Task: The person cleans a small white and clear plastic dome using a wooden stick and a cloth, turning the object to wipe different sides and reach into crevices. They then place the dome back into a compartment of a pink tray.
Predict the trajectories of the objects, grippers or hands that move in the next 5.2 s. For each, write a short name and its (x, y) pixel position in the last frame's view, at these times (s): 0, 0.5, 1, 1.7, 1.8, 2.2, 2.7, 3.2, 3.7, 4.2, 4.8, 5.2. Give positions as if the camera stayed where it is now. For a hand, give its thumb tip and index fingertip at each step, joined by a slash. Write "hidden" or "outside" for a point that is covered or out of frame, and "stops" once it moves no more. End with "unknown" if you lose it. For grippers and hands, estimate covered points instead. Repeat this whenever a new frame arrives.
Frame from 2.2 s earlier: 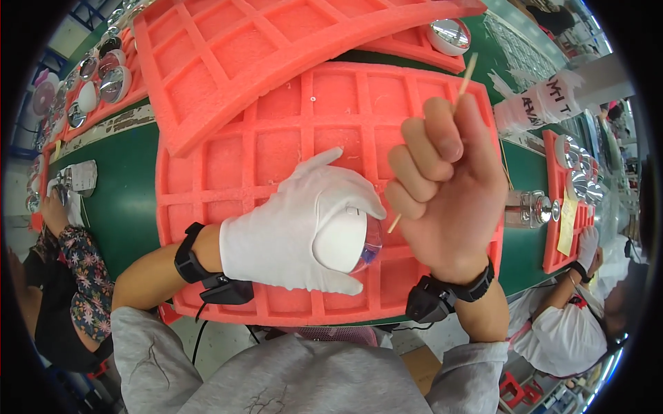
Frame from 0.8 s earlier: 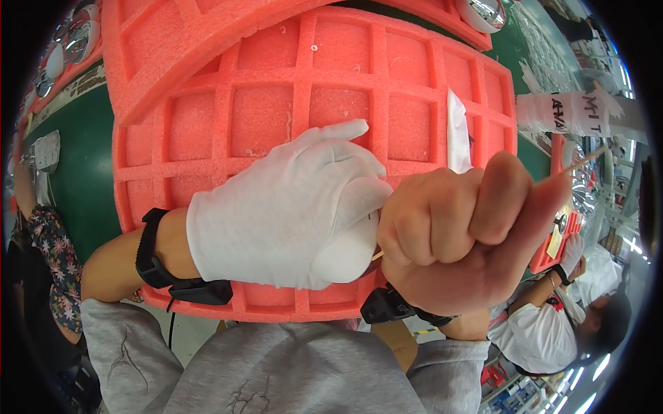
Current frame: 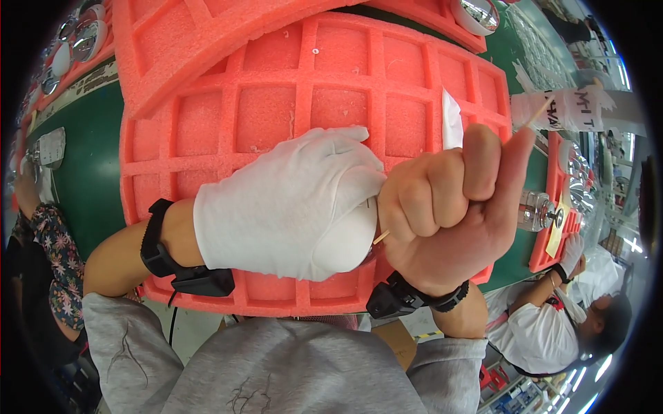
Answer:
white and clear plastic dome: (346, 236) (341, 239) (346, 230) (342, 237) (343, 237) (347, 231) (349, 232) (338, 238) (341, 234) (350, 230) (357, 216) (355, 214)
thin wooden stick: (465, 171) (488, 252) (462, 164) (470, 183) (467, 176) (465, 172) (469, 184) (474, 199) (481, 199) (459, 165) (439, 214) (436, 215)
left hand: (330, 234)/(376, 192) (333, 255)/(375, 196) (334, 232)/(377, 178) (337, 240)/(373, 181) (336, 241)/(375, 182) (339, 238)/(374, 182) (351, 230)/(365, 191) (350, 230)/(357, 190) (343, 234)/(361, 189) (348, 224)/(348, 198) (345, 236)/(363, 177) (345, 233)/(358, 174)
right hand: (525, 130)/(480, 197) (552, 213)/(460, 268) (518, 124)/(479, 188) (528, 150)/(463, 221) (523, 135)/(469, 211) (519, 126)/(474, 193) unknown

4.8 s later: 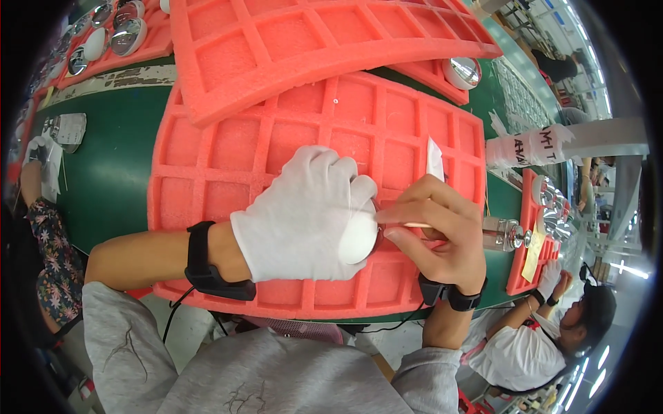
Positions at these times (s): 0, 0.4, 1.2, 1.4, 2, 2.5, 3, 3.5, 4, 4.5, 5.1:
white and clear plastic dome: (357, 233) (356, 231) (352, 233) (353, 233) (355, 232) (356, 232) (359, 231) (358, 232) (356, 231) (355, 230) (346, 240)
thin wooden stick: (423, 226) (420, 230) (416, 234) (419, 240) (409, 272) (417, 305) (406, 328) (386, 335) (376, 343) (362, 351) (344, 357)
left hand: (346, 251)/(364, 201) (346, 248)/(361, 199) (352, 240)/(343, 216) (351, 241)/(350, 209) (350, 241)/(358, 197) (339, 251)/(367, 195) stops
right hand: (389, 233)/(392, 218) (392, 232)/(390, 221) (392, 253)/(392, 243) (396, 265)/(395, 253) (402, 295)/(401, 285) (410, 316)/(409, 313) (405, 332)/(404, 333) (392, 345)/(387, 339) (384, 354)/(376, 345) (372, 360)/(365, 351) (358, 361)/(358, 351)

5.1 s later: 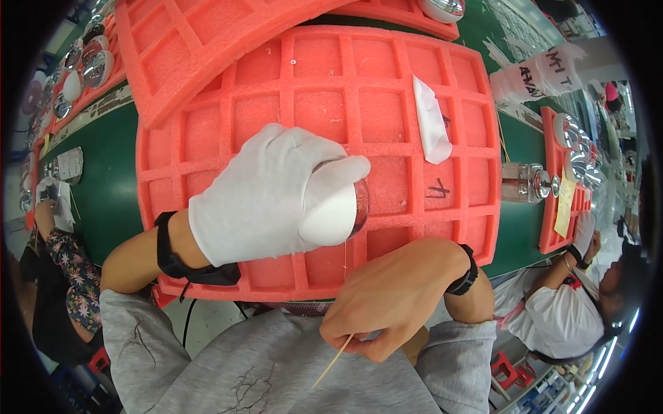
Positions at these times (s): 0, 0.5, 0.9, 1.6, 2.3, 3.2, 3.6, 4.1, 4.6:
white and clear plastic dome: (336, 211) (320, 208) (314, 194) (307, 159) (309, 201) (322, 217) (320, 217) (337, 206) (337, 211)
thin wooden stick: (348, 341) (340, 339) (341, 349) (330, 337) (421, 175) (507, 264) (460, 98) (448, 110) (433, 138)
left hand: (322, 225)/(354, 167) (332, 249)/(344, 160) (334, 235)/(331, 140) (328, 210)/(311, 107) (315, 246)/(330, 165) (323, 258)/(349, 189) (323, 233)/(355, 189) (342, 234)/(359, 181) (337, 221)/(359, 178)
right hand: (364, 345)/(364, 334) (357, 349)/(360, 334) (354, 356)/(360, 336) (336, 343)/(351, 329) (389, 225)/(400, 217) (504, 313)/(460, 303) (475, 104)/(421, 133) (503, 59)/(479, 132) (486, 83)/(454, 153)

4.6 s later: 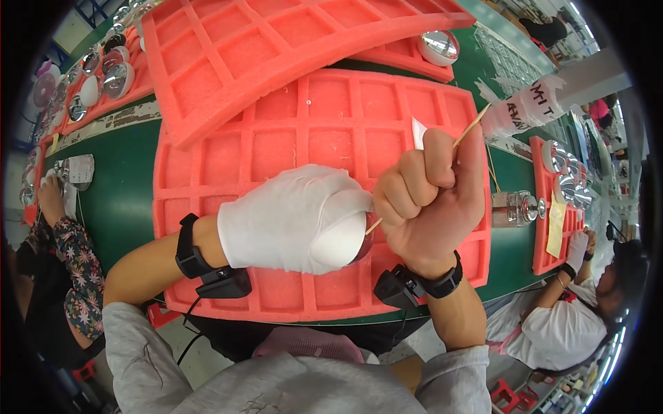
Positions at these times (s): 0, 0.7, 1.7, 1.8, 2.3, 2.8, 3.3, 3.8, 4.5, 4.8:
thin wooden stick: (428, 170) (423, 180) (436, 172) (441, 165) (433, 169) (425, 168) (433, 165) (434, 166) (437, 169) (431, 176)
left hand: (342, 247)/(363, 208) (338, 252)/(348, 204) (343, 246)/(354, 197) (343, 247)/(356, 200) (342, 257)/(351, 207) (345, 246)/(358, 198) (343, 249)/(359, 200) (343, 254)/(359, 197) (344, 254)/(361, 195) (340, 257)/(359, 201)
right hand: (472, 120)/(446, 182) (471, 138)/(432, 195) (482, 129)/(444, 188) (494, 130)/(453, 184) (486, 126)/(448, 183) (476, 122)/(444, 176) (490, 126)/(451, 181) (485, 127)/(452, 177) (489, 133)/(446, 193) (480, 135)/(441, 192)

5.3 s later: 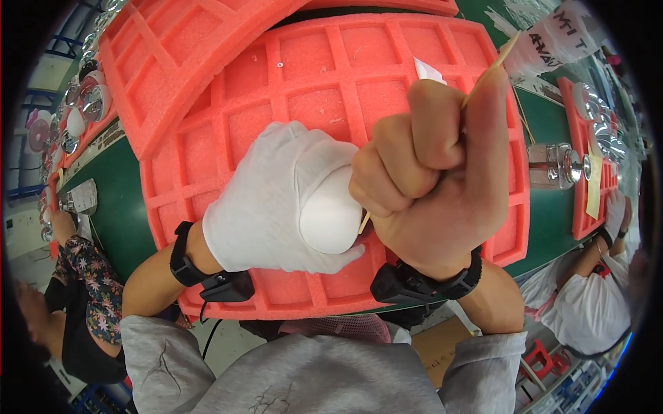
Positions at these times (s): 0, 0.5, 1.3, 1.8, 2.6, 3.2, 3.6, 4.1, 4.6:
white and clear plastic dome: (333, 212) (333, 212) (339, 204) (350, 203) (335, 209) (335, 213) (335, 213) (335, 215) (336, 220)
thin wooden stick: (438, 134) (439, 130) (443, 210) (432, 234) (426, 197) (431, 214) (437, 230) (439, 216) (448, 111)
left hand: (349, 240)/(357, 170) (348, 240)/(355, 172) (355, 229)/(336, 186) (351, 236)/(348, 173) (347, 222)/(366, 178) (344, 225)/(368, 174) (337, 227)/(367, 171) (339, 230)/(365, 172) (348, 258)/(368, 180)
right hand: (503, 72)/(452, 160) (504, 65)/(460, 151) (381, 213)/(371, 199) (387, 216)/(381, 208) (396, 214)/(384, 198) (409, 232)/(398, 217) (413, 252)/(400, 236) (401, 251)/(416, 235) (438, 82)/(391, 136)

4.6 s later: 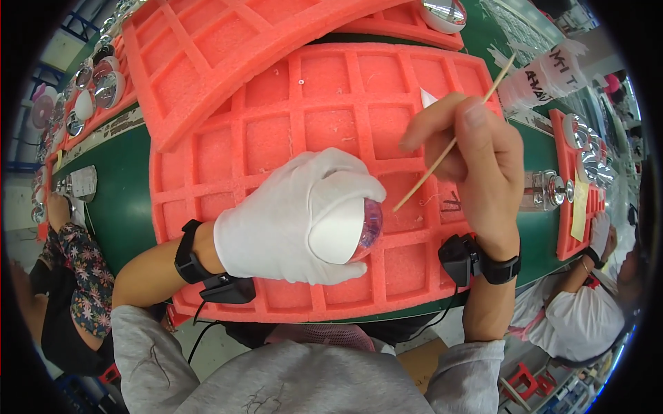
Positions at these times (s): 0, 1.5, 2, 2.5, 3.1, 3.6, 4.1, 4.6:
thin wooden stick: (455, 140) (395, 125) (421, 137) (428, 148) (425, 136) stops
left hand: (352, 266)/(377, 195) (348, 278)/(380, 211) (353, 246)/(362, 210) (350, 253)/(364, 207) (341, 267)/(364, 205) (338, 268)/(364, 206) (343, 263)/(363, 205) (345, 261)/(356, 220)
right hand: (451, 116)/(404, 157) (374, 149)/(373, 188) (376, 181)/(373, 208) (377, 180)/(373, 205) (389, 162)/(377, 190) (381, 166)/(373, 194) stops

